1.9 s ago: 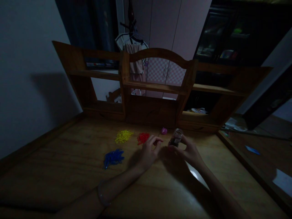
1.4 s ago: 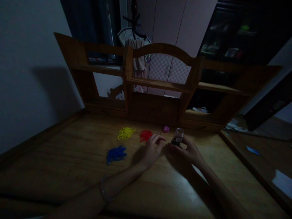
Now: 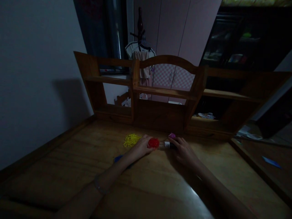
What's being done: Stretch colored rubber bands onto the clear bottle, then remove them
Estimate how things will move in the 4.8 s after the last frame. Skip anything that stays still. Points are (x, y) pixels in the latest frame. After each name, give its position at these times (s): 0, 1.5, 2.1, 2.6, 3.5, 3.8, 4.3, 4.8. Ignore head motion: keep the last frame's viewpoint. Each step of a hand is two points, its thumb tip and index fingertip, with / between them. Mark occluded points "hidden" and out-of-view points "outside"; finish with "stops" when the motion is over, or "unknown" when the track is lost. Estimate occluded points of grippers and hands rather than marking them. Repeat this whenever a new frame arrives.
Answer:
clear bottle: (168, 145) (168, 144) (168, 145) (168, 145) (172, 140) (172, 141) (171, 144) (168, 150)
bunch of red rubber bands: (153, 143) (158, 141) (157, 143) (158, 145) (157, 147) (158, 148) (152, 149) (151, 148)
left hand: (155, 148)/(155, 139) (156, 138)/(156, 135) (154, 140)/(158, 139) (156, 141)/(159, 138) (158, 141)/(160, 136) (158, 148)/(164, 147) (152, 152)/(157, 153) (150, 150)/(153, 151)
right hand: (177, 151)/(169, 138) (170, 151)/(167, 139) (170, 152)/(167, 140) (170, 152)/(167, 140) (173, 149)/(171, 139) (173, 149)/(172, 139) (174, 151)/(171, 140) (174, 157)/(167, 147)

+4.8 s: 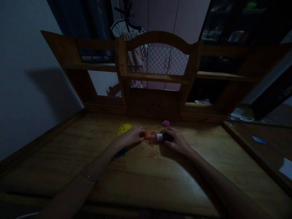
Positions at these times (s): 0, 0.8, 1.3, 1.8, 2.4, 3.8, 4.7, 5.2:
clear bottle: (161, 137) (161, 134) (161, 134) (161, 134) (161, 134) (165, 128) (167, 130) (169, 127)
bunch of red rubber bands: (145, 136) (151, 134) (151, 133) (154, 133) (154, 134) (164, 127) (166, 128) (168, 125)
left hand: (144, 138)/(147, 139) (151, 130)/(151, 130) (150, 131)/(149, 128) (151, 132)/(154, 129) (153, 132)/(153, 125) (145, 129)/(149, 118) (142, 133)/(151, 127) (148, 138)/(154, 138)
right hand: (167, 142)/(160, 134) (166, 140)/(160, 131) (166, 141)/(160, 131) (167, 140)/(161, 131) (166, 141)/(160, 131) (164, 136)/(164, 128) (168, 137)/(166, 128) (168, 132)/(168, 125)

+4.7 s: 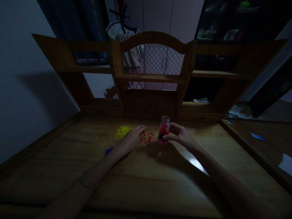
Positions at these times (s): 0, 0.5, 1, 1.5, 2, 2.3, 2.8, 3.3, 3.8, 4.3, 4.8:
clear bottle: (164, 130) (166, 127) (165, 128) (164, 129) (164, 129) (163, 130) (163, 130) (163, 131) (158, 134) stops
bunch of red rubber bands: (163, 129) (165, 126) (164, 128) (163, 128) (163, 128) (163, 129) (162, 130) (162, 130) (157, 133) (157, 135) (153, 133)
left hand: (140, 135)/(149, 128) (145, 140)/(152, 139) (140, 136)/(146, 137) (141, 138)/(146, 136) (142, 144)/(148, 135) (145, 142)/(154, 136) (145, 141)/(149, 143) (144, 138)/(147, 139) (146, 126)/(147, 127) (146, 128)/(149, 129) (148, 131)/(148, 130)
right hand: (165, 138)/(163, 128) (165, 133)/(165, 125) (164, 134)/(165, 127) (164, 135)/(164, 128) (163, 135)/(163, 128) (163, 135)/(163, 128) (162, 136)/(162, 129) (162, 136)/(162, 129) (162, 140)/(158, 130) stops

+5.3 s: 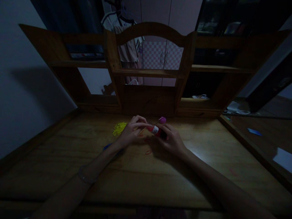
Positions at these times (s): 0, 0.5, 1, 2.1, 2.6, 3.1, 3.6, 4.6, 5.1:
bunch of red rubber bands: (152, 129) (155, 127) (156, 126) (157, 126) (157, 127) (157, 132) (151, 134) (152, 131) (155, 127)
left hand: (146, 126)/(151, 126) (142, 125)/(143, 125) (149, 137)/(150, 137) (151, 149)/(154, 148) (149, 148)/(152, 148) (142, 132)/(143, 131) (143, 135)/(144, 134) (145, 127)/(144, 125) (137, 116)/(133, 115)

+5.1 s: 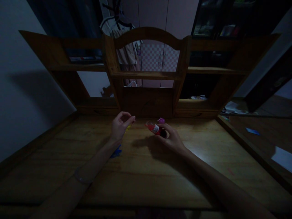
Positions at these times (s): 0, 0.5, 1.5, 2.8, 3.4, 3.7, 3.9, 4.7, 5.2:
clear bottle: (156, 129) (161, 123) (158, 129) (153, 132) (138, 127) (136, 126) (134, 125) (131, 126) (131, 125)
bunch of red rubber bands: (153, 128) (160, 123) (159, 126) (152, 133) (141, 127) (140, 126) hidden hidden hidden
bunch of yellow rubber bands: (128, 128) (128, 128) (128, 128) (128, 128) (117, 129) (116, 129) (116, 129) (119, 128) (119, 127)
left hand: (135, 117)/(131, 117) (139, 121)/(135, 121) (118, 121)/(117, 121) (123, 125)/(123, 118) (120, 138)/(120, 126) (121, 137)/(121, 125) (122, 136)/(121, 125) (122, 131)/(123, 128) (120, 127)/(124, 124)
right hand: (157, 136)/(156, 126) (162, 131)/(162, 123) (158, 135)/(158, 124) (154, 138)/(152, 129) (143, 130)/(140, 126) (141, 128)/(138, 124) (139, 127)/(136, 122) (135, 130)/(131, 121) (136, 128)/(131, 121)

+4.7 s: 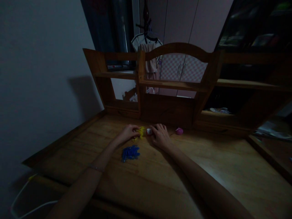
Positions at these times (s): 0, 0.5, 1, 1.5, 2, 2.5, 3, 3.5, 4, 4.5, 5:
left hand: (141, 135)/(141, 132) (140, 130)/(143, 128) (141, 128)/(142, 128) (141, 128)/(140, 128) (142, 126)/(143, 125) (139, 123)/(143, 126) (134, 119)/(139, 122) (142, 126)/(145, 130) (144, 130)/(145, 133) (143, 135)/(143, 133) (144, 128)/(142, 125)

